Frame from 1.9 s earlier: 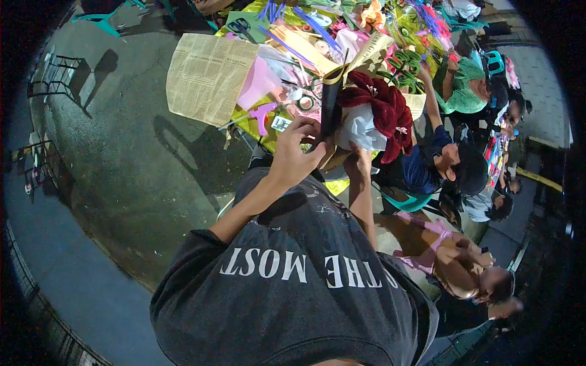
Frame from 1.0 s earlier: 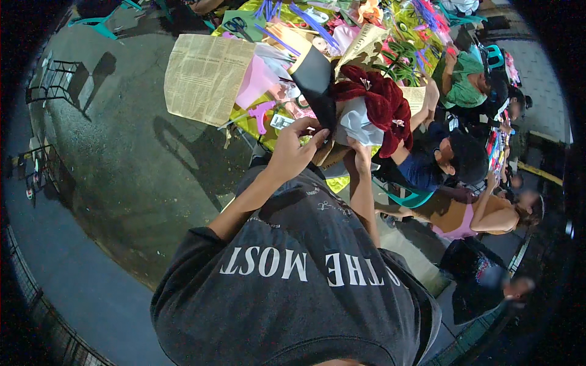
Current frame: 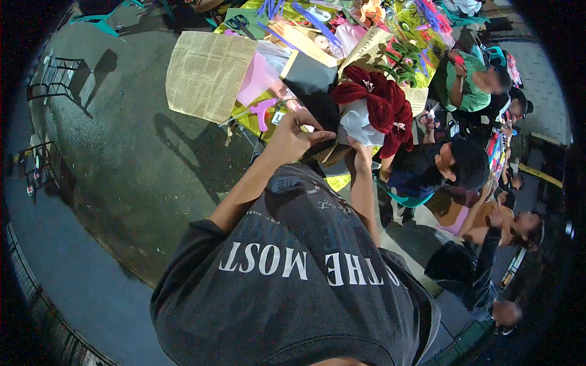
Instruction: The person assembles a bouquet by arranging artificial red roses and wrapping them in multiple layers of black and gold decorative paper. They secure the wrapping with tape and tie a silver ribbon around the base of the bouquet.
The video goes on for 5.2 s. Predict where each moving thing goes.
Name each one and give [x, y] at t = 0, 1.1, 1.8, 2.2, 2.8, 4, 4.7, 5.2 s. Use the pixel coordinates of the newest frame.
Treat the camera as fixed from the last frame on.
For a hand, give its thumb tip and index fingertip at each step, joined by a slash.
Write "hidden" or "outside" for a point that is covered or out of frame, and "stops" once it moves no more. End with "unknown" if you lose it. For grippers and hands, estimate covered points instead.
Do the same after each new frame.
bouquet of dark red artificial flowers: [369, 110] [368, 107] [408, 132] [415, 127] [411, 126] [354, 152] [341, 183] [338, 182]
black wrapping paper with gold edge: [313, 90] [315, 92] [373, 136] [392, 147] [376, 130] [311, 99] [319, 126] [317, 124]
left hand: [330, 137]/[322, 137] [334, 140]/[315, 112] [350, 161]/[350, 126] [355, 161]/[361, 127] [350, 151]/[348, 113] [319, 166]/[335, 131] [307, 180]/[327, 161] [303, 177]/[325, 150]
right hand: [347, 139]/[355, 121] [353, 133]/[353, 121] [369, 127]/[365, 115] [368, 128]/[361, 117] [368, 128]/[366, 114] [488, 134]/[481, 123] [339, 133]/[312, 99] [345, 126]/[318, 86]

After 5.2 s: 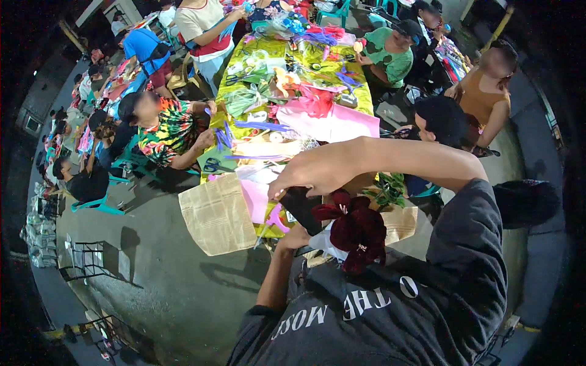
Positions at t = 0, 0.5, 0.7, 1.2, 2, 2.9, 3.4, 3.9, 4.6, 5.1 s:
bouquet of dark red artificial flowers: [353, 229] [351, 229] [344, 230] [295, 212] [288, 195] [304, 194] stops
black wrapping paper with gold edge: [301, 207] [302, 202] [293, 209] [244, 217] [242, 190] [264, 191] [263, 193] [264, 195] [266, 193] [267, 191]
left hand: [326, 244]/[328, 215] [323, 241]/[325, 215] [316, 243]/[313, 215] [289, 236]/[277, 220] [272, 216]/[271, 209] [289, 217]/[291, 214] [293, 218]/[291, 213] [293, 222]/[293, 210] [293, 219]/[289, 211] [289, 218]/[284, 208]
right hand: [309, 199]/[274, 192] [315, 193]/[278, 185] [320, 176]/[288, 157] [391, 205]/[388, 204] [339, 241]/[336, 241] [297, 220]/[303, 208] [299, 215]/[306, 204] [299, 220]/[308, 206] stops

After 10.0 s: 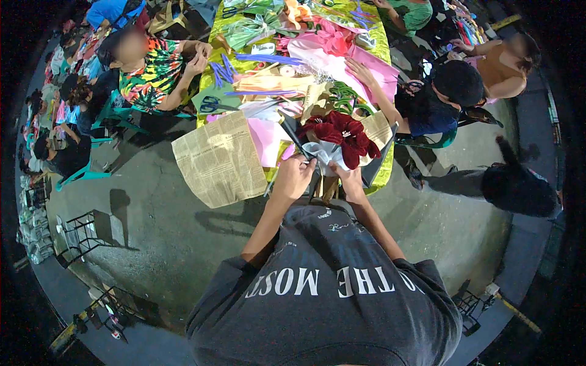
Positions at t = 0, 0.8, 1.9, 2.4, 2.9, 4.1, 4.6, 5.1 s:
bouquet of dark red artificial flowers: [335, 136] [335, 138] [338, 137] [339, 137] [338, 135] [340, 134] [346, 134] [348, 132]
black wrapping paper with gold edge: [292, 134] [292, 136] [296, 136] [297, 135] [295, 133] [298, 133] [304, 129] [306, 125]

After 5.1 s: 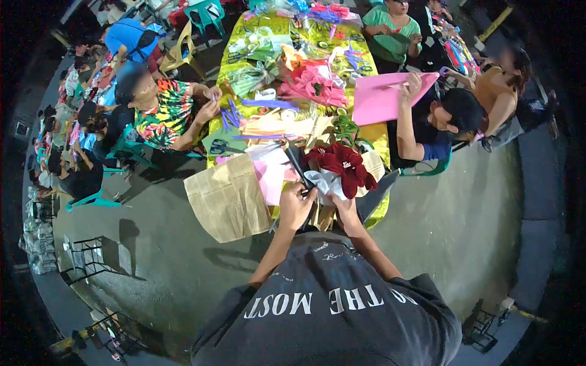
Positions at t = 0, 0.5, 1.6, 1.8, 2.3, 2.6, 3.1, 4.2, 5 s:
bouquet of dark red artificial flowers: [337, 167] [342, 160] [340, 151] [338, 153] [339, 160] [336, 163] [335, 168] [345, 168] [342, 172]
black wrapping paper with gold edge: [299, 165] [307, 157] [303, 142] [302, 145] [300, 154] [293, 160] [293, 162] [309, 158] [307, 164]
left hand: [314, 191]/[308, 191] [323, 184]/[318, 185] [320, 173]/[318, 177] [318, 176]/[315, 177] [319, 184]/[315, 187] [314, 190]/[307, 192] [316, 193]/[311, 191] [327, 195]/[325, 193] [326, 195]/[322, 194]
right hand: [327, 193]/[333, 182] [337, 186]/[334, 184] [333, 180]/[333, 170] [332, 181]/[327, 180] [332, 187]/[328, 188] [330, 191]/[330, 181] [331, 194]/[333, 181] [335, 194]/[336, 182] [337, 191]/[335, 187]

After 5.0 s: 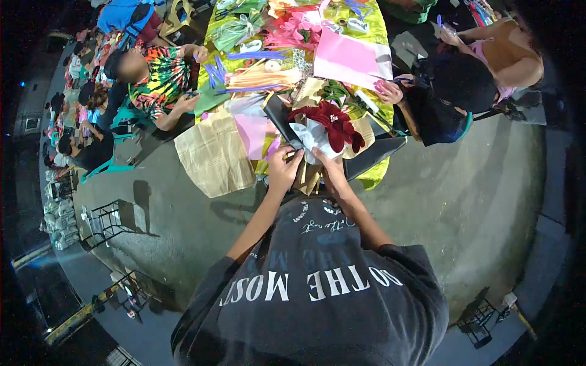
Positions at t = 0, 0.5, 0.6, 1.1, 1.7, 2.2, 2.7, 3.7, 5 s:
bouquet of dark red artificial flowers: [325, 128] [325, 131] [327, 130] [333, 132] [349, 119] [349, 118] [346, 119] [350, 117] [387, 117]
black wrapping paper with gold edge: [282, 119] [286, 121] [288, 120] [291, 122] [311, 120] [309, 115] [306, 118] [315, 124] [345, 109]
left hand: [303, 153]/[300, 152] [304, 153]/[303, 153] [305, 154]/[305, 152] [309, 155]/[303, 153] [319, 152]/[308, 144] [318, 147]/[316, 145] [320, 151]/[314, 150] [324, 147]/[313, 138] [334, 147]/[313, 131]
right hand: [316, 150]/[318, 144] [319, 151]/[322, 144] [320, 151]/[324, 143] [324, 154]/[326, 147] [337, 149]/[336, 137] [337, 145]/[340, 130] [335, 145]/[336, 133] [339, 145]/[340, 131] [358, 142]/[345, 125]

